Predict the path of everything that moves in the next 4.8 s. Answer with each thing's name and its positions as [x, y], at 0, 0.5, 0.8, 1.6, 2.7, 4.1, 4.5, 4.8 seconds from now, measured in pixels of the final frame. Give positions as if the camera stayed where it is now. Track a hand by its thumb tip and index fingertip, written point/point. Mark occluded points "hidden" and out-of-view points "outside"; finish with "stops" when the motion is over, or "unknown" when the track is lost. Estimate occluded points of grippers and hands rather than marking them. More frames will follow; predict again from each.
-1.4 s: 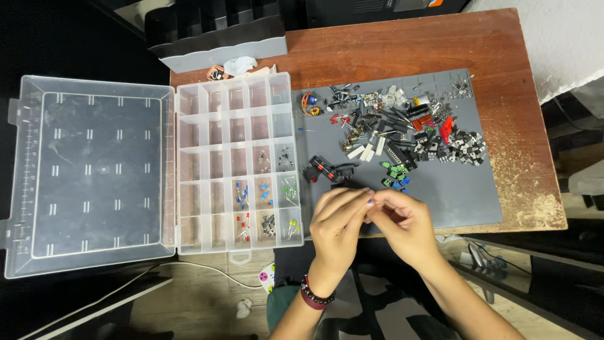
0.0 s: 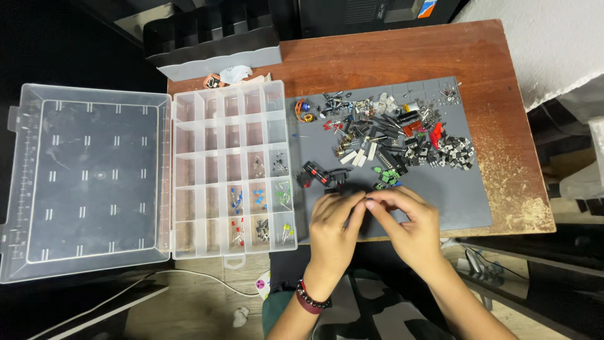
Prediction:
blue LED: [366, 196] [373, 207] [373, 202] [381, 192] [357, 203] [344, 194] [337, 193] [337, 192]
left hand: [363, 200]/[364, 191] [367, 210]/[370, 206] [369, 209]/[371, 206] [365, 207]/[362, 199] [363, 208]/[360, 191] [348, 200]/[349, 190] [340, 199]/[340, 187] [338, 202]/[340, 185]
right hand: [370, 203]/[368, 197] [371, 207]/[370, 205] [373, 205]/[366, 195] [380, 195]/[374, 194] [355, 209]/[352, 201] [347, 219]/[344, 219] [362, 209]/[359, 205] [364, 208]/[361, 204]

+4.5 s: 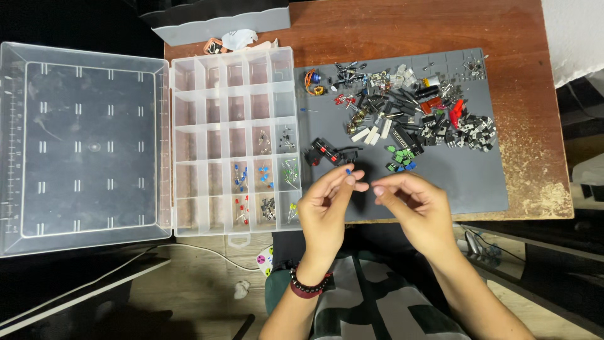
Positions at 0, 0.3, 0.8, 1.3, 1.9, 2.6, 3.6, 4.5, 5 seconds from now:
blue LED: [349, 172] [349, 171] [368, 182] [372, 181] [377, 183] [401, 165] [378, 179] [362, 170] [360, 172]
left hand: [352, 179]/[353, 166] [350, 182]/[353, 164] [366, 190]/[366, 180] [369, 187]/[372, 181] [371, 187]/[375, 182] [370, 181]/[369, 176] [379, 185]/[381, 178] [363, 172]/[373, 171] [373, 180]/[371, 169]
right hand: [375, 189]/[372, 185] [377, 188]/[373, 185] [370, 186]/[369, 177] [377, 181]/[375, 176] [385, 178]/[379, 180] [394, 170]/[391, 169] [378, 189]/[384, 174] [377, 182]/[372, 180] [371, 181]/[366, 186]

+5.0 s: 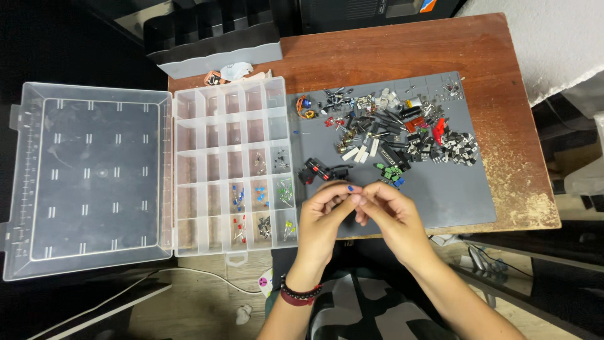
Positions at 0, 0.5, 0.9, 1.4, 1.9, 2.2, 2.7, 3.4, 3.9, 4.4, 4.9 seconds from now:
blue LED: [351, 189] [351, 191] [356, 193] [363, 188] [367, 179] [352, 184] [352, 189] [346, 190] [342, 188] [329, 184] [343, 195]
left hand: [362, 196]/[361, 186] [353, 196]/[352, 192] [356, 197]/[357, 194] [358, 198]/[357, 192] [347, 196]/[347, 191] [348, 192]/[346, 173] [354, 193]/[355, 179] [346, 189]/[348, 182] [348, 191]/[348, 187] [336, 189]/[337, 183] [346, 199]/[347, 192]
right hand: [361, 197]/[357, 202] [353, 194]/[352, 185] [358, 192]/[357, 189] [362, 191]/[359, 187] [357, 187]/[359, 180] [351, 192]/[351, 187] [354, 194]/[350, 188] [353, 198]/[347, 192] [353, 197]/[350, 193] [362, 190]/[358, 184] [345, 197]/[343, 186]

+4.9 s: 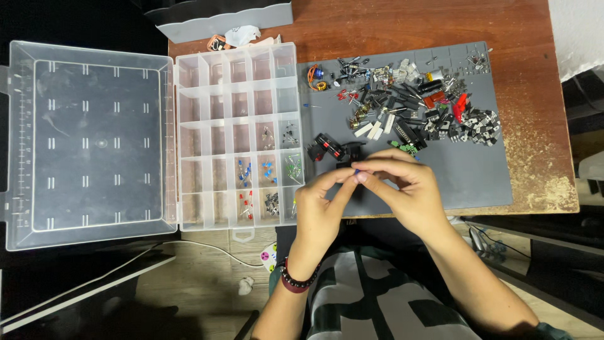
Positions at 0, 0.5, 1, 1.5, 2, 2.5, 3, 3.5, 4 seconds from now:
blue LED: [357, 173] [360, 169] [366, 166] [374, 166] [376, 161] [371, 163] [362, 166] [350, 166] [346, 170]
left hand: [360, 177]/[361, 170] [361, 175]/[362, 165] [364, 171]/[368, 165] [373, 173]/[374, 168] [363, 166]/[370, 167] [365, 166]/[364, 168] [355, 173]/[355, 173] [349, 178]/[345, 175] [340, 176]/[341, 177]
right hand: [359, 176]/[357, 164] [360, 172]/[358, 160] [370, 165]/[368, 161] [378, 162]/[376, 158] [381, 159]/[377, 155] [372, 164]/[373, 160] [362, 167]/[355, 168] [349, 169]/[343, 165] [344, 170]/[339, 173]

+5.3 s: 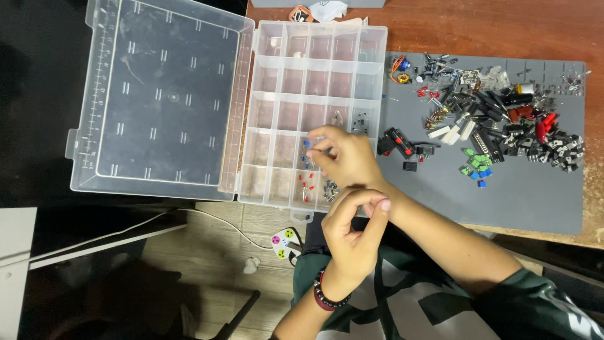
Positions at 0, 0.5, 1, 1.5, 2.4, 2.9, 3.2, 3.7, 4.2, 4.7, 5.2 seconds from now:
blue LED: [385, 96] [384, 97] [384, 99] [445, 163] [456, 169] [466, 169] [458, 171] [465, 171] [472, 167] [470, 164] [479, 170]
left hand: [383, 198]/[384, 204] [401, 200]/[401, 203] [426, 193]/[426, 191] [445, 174]/[439, 152] [463, 170]/[470, 163] [465, 171]/[468, 162] [462, 175]/[464, 163] [461, 176]/[464, 176] [466, 171]/[470, 174] [472, 169]/[470, 161] [476, 172]/[469, 176]
right hand: [312, 152]/[311, 140] [379, 100]/[379, 100] [393, 104]/[396, 106] [452, 167]/[451, 169] [453, 181]/[452, 188] [464, 173]/[465, 164] [456, 173]/[454, 169] [462, 171]/[456, 167] [475, 166]/[467, 163] [478, 162]/[469, 157] [477, 168]/[468, 167]

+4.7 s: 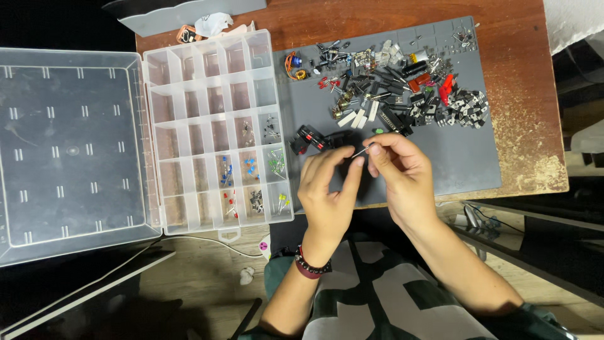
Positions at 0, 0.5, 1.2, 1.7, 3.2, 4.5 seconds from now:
blue LED: [366, 148] [368, 155] [371, 149] [372, 151] [349, 156] [356, 149]
left hand: [359, 157]/[352, 150] [363, 158]/[356, 164] [361, 163]/[357, 157] [363, 163]/[367, 159] [356, 159]/[352, 151] [359, 155]/[355, 150]
right hand: [373, 145]/[366, 141] [370, 152]/[363, 153] [375, 145]/[368, 147] [374, 148]/[367, 149] [353, 166]/[350, 165] [360, 159]/[356, 163]

